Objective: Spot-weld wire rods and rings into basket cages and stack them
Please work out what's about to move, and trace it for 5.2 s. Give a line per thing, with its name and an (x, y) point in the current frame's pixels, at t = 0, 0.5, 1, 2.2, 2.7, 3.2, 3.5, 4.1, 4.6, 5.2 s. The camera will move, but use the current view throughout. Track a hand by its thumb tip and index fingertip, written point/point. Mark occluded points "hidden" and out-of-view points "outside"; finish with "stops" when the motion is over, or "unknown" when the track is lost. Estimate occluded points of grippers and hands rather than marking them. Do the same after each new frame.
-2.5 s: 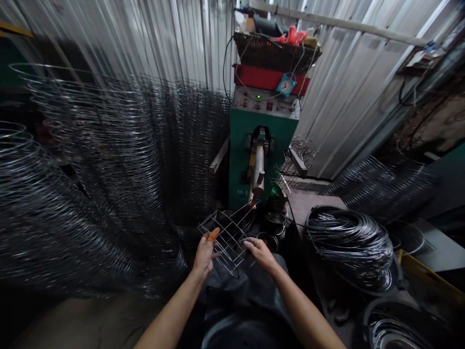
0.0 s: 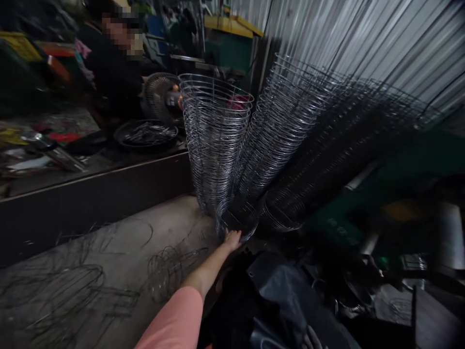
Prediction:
round wire basket cage: (239, 219) (282, 256) (344, 330) hidden hidden (356, 306) (327, 291) (337, 302) (322, 292) (354, 289)
U-shaped handle wires: hidden hidden hidden hidden hidden outside (401, 343) (385, 344) (408, 343) (410, 316)
left hand: (247, 242)/(246, 232) (258, 222)/(256, 203) (302, 250)/(301, 245) unknown

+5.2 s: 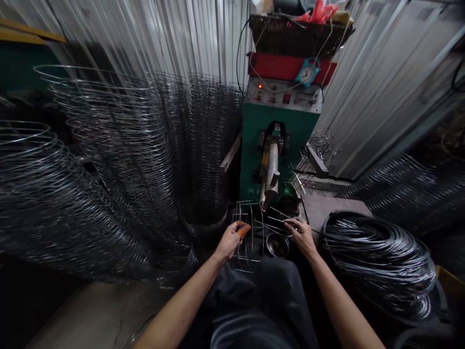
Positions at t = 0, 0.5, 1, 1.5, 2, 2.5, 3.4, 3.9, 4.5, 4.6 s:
round wire basket cage: (246, 235) (249, 231) (250, 230) (251, 228) (251, 228) (250, 229) (251, 222) stops
U-shaped handle wires: (281, 220) (274, 228) (281, 220) (282, 217) (282, 215) (287, 216) (281, 212) stops
left hand: (251, 226)/(248, 228) (252, 221)/(248, 223) (253, 219)/(249, 220) (255, 216)/(250, 217) (255, 214)/(250, 215) (254, 213)/(249, 215) (254, 211)/(249, 212) stops
right hand: (285, 222)/(283, 222) (279, 227)/(281, 226) (282, 219)/(279, 219) (282, 215)/(280, 216) (282, 214)/(280, 215) (309, 227)/(304, 219) (276, 217)/(274, 216) (275, 211)/(273, 212) stops

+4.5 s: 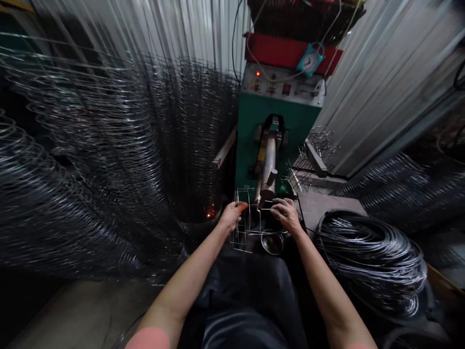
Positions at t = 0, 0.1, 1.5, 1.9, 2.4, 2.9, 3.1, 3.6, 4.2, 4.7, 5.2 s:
round wire basket cage: (246, 221) (246, 222) (221, 268) (228, 316) (239, 291) (236, 281) (233, 283) (233, 284) (236, 281) (247, 249) (252, 233)
U-shaped handle wires: (279, 210) (279, 211) (286, 243) (302, 240) (268, 257) (260, 241) (259, 242) (259, 243) (263, 243) (276, 225) (276, 211)
left hand: (250, 203)/(244, 205) (249, 207)/(244, 208) (210, 245)/(209, 244) (212, 258)/(215, 266) (209, 256)/(226, 262) (226, 300)/(222, 279) (236, 296)/(225, 274) (238, 304)/(222, 272) (240, 296)/(224, 269) (249, 247)/(236, 234) (254, 224)/(240, 219)
right hand: (271, 209)/(270, 210) (271, 212)/(270, 213) (301, 262)/(297, 240) (270, 314)/(264, 310) (270, 319)/(258, 308) (259, 286)/(252, 277) (258, 284)/(251, 279) (262, 238)/(263, 230) (266, 239)/(266, 237) (272, 217)/(275, 217) (272, 204)/(275, 205)

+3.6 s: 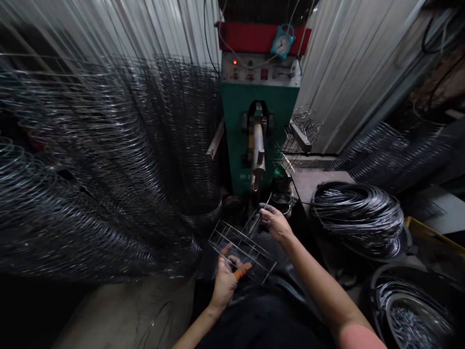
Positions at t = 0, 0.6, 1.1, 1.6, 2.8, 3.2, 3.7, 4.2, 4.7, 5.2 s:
round wire basket cage: (242, 252) (244, 249) (250, 222) (252, 210) (252, 209) (250, 206) (247, 203) (246, 201) (246, 202) (247, 224)
U-shaped handle wires: (259, 215) (263, 214) (272, 198) (271, 189) (271, 185) (270, 185) (266, 184) (264, 183) (265, 184) (271, 202)
left hand: (248, 264)/(231, 245) (249, 257)/(232, 242) (251, 219)/(238, 212) (252, 201)/(240, 201) (252, 198)/(239, 196) (251, 196)/(238, 196) (247, 193)/(235, 194) (244, 190)/(232, 191) (243, 191)/(233, 192) (243, 215)/(234, 209)
right hand: (261, 210)/(261, 205) (264, 210)/(265, 210) (267, 192)/(270, 193) (266, 183)/(269, 184) (265, 180)/(267, 183) (266, 178)/(267, 182) (262, 176)/(265, 180) (259, 174)/(264, 179) (259, 174)/(263, 178) (271, 193)/(271, 196)

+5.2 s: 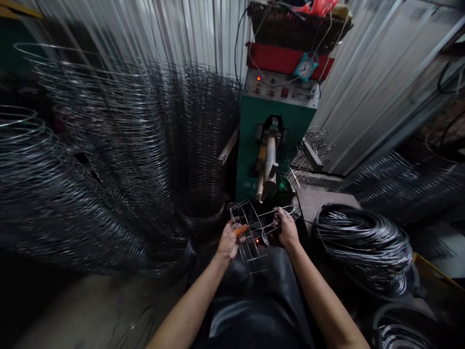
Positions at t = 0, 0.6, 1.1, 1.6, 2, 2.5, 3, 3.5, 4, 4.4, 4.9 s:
round wire basket cage: (250, 237) (248, 232) (251, 221) (251, 217) (234, 231) (272, 311) (264, 328) (260, 316) (260, 305) (257, 303) (257, 300)
U-shaped handle wires: (277, 217) (278, 219) (279, 209) (278, 205) (279, 226) (264, 222) (271, 208) (263, 210) (261, 203) stops
left hand: (247, 226)/(238, 219) (246, 216)/(240, 209) (252, 202)/(246, 199) (251, 202)/(245, 198) (217, 223)/(219, 213) (252, 238)/(256, 218) (264, 210)/(264, 206) (255, 213)/(259, 209) (251, 208)/(258, 204) (252, 203)/(257, 202) (252, 202)/(256, 201)
right hand: (278, 207)/(277, 210) (285, 216)/(284, 214) (284, 206)/(284, 207) (282, 204)/(283, 205) (302, 232)/(299, 226) (265, 224)/(264, 223) (286, 215)/(284, 214) (274, 217)/(269, 208) (273, 210)/(266, 204) (269, 206)/(265, 204) (268, 206)/(264, 204)

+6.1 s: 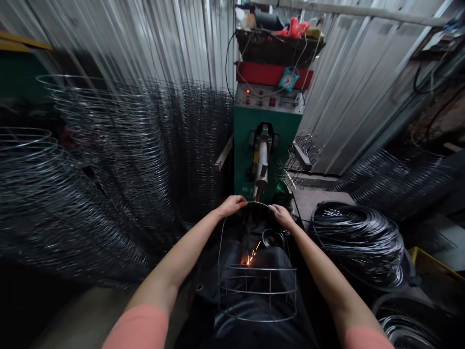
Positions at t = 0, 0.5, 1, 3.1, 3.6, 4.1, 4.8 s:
round wire basket cage: (258, 293) (257, 292) (257, 294) (239, 249) (233, 247) (236, 247) (234, 241)
U-shaped handle wires: (257, 203) (259, 202) (256, 203) (258, 219) (257, 218) (258, 216) (255, 213)
left hand: (247, 203)/(247, 204) (245, 202)/(245, 202) (219, 284)/(233, 304) (234, 252)/(227, 249) (230, 256)/(223, 251) (231, 249)/(224, 246) (228, 240)/(222, 239)
right hand: (269, 205)/(271, 213) (276, 207)/(274, 214) (292, 319)/(285, 300) unknown

